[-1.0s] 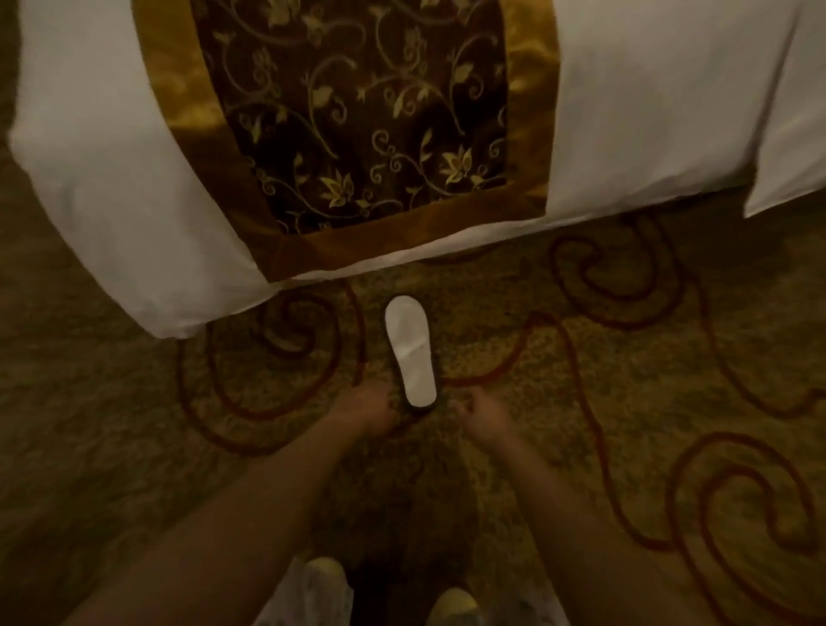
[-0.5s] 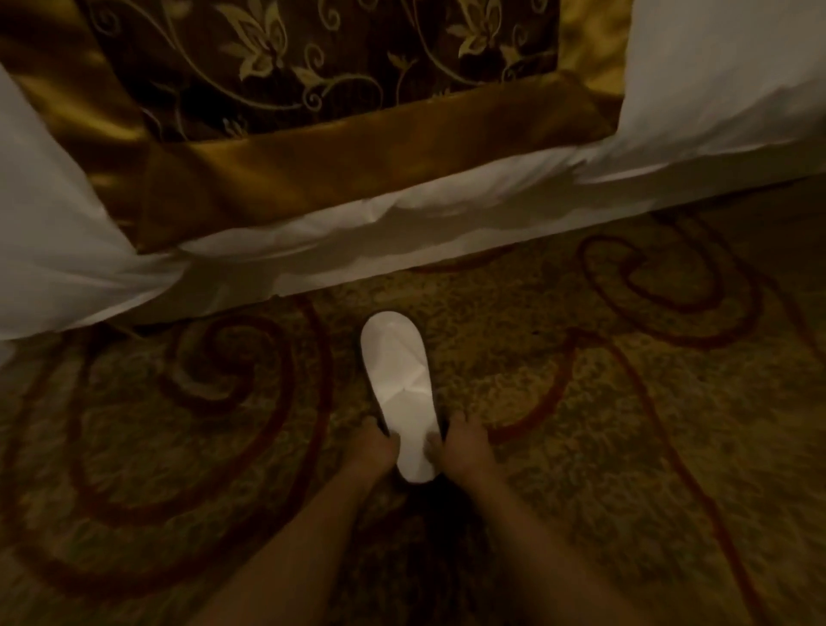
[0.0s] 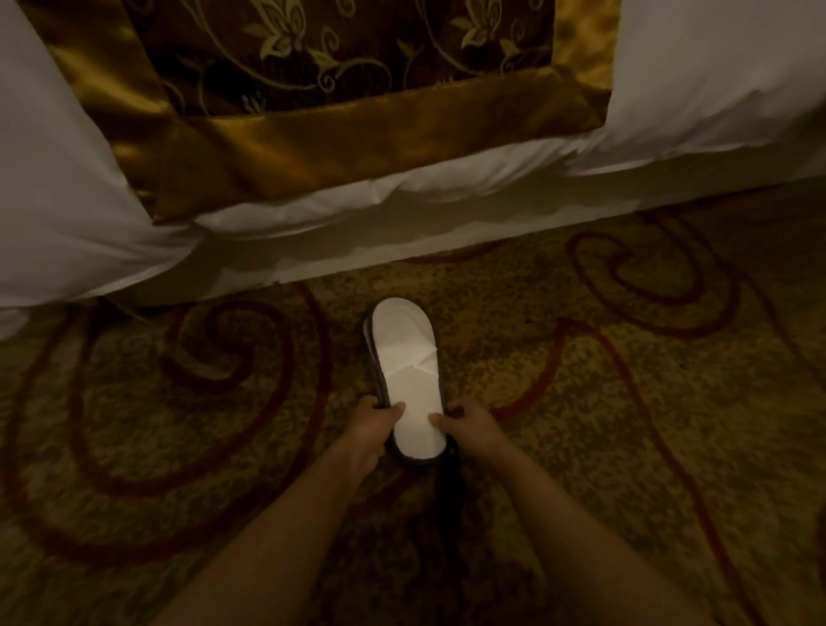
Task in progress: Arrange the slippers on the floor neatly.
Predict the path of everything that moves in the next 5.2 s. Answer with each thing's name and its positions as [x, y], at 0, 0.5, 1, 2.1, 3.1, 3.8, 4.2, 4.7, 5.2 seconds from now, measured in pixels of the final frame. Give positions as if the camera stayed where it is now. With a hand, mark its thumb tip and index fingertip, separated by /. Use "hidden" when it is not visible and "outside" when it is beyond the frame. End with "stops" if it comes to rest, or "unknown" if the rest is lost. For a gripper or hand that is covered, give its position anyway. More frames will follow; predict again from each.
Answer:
white slipper with dark trim: [410, 378] [435, 382] [462, 389] [462, 389] [462, 389] [465, 390] [460, 388] [437, 396] [437, 354]
white slipper with dark trim: [394, 381] [388, 394] [378, 391] [369, 415] [341, 380] stops
left hand: [404, 402]/[392, 400] [376, 389]/[373, 391] [367, 406]/[364, 404] [350, 415]/[334, 388] [328, 416]/[327, 395] [362, 405]/[355, 370] [401, 369]/[397, 321] [421, 366]/[417, 361] [424, 383]/[433, 371]
right hand: [429, 415]/[441, 411] [451, 394]/[459, 389] [426, 377]/[443, 377] [411, 388]/[406, 401] [386, 383]/[388, 374] [438, 392]/[501, 372] [461, 372]/[472, 357] [471, 348]/[461, 311] [420, 401]/[485, 350]

